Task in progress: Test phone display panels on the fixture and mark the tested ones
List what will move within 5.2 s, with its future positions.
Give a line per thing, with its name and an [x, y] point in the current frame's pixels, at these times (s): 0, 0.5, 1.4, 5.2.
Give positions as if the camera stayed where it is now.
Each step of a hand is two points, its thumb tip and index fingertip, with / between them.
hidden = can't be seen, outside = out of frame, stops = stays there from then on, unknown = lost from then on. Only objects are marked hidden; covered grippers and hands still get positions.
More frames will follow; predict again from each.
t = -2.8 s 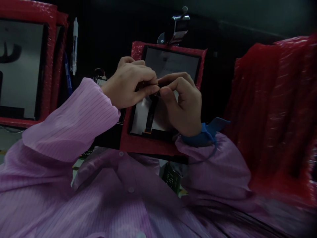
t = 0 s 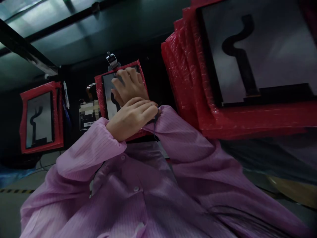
left hand: [154, 114]/[156, 116] [149, 118]/[152, 122] [151, 120]/[152, 117] [87, 119]/[71, 103]
right hand: [112, 88]/[112, 82] [115, 83]/[116, 80] [120, 83]/[123, 80] [132, 78]/[130, 77]

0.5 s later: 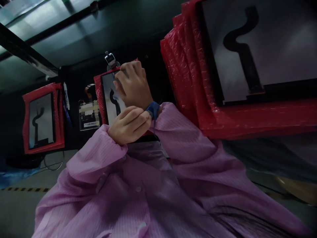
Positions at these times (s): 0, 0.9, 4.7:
left hand: [147, 118]/[151, 122] [150, 120]/[151, 117] [87, 119]/[70, 104]
right hand: [114, 83]/[115, 79] [119, 83]/[122, 80] [132, 78]/[129, 77]

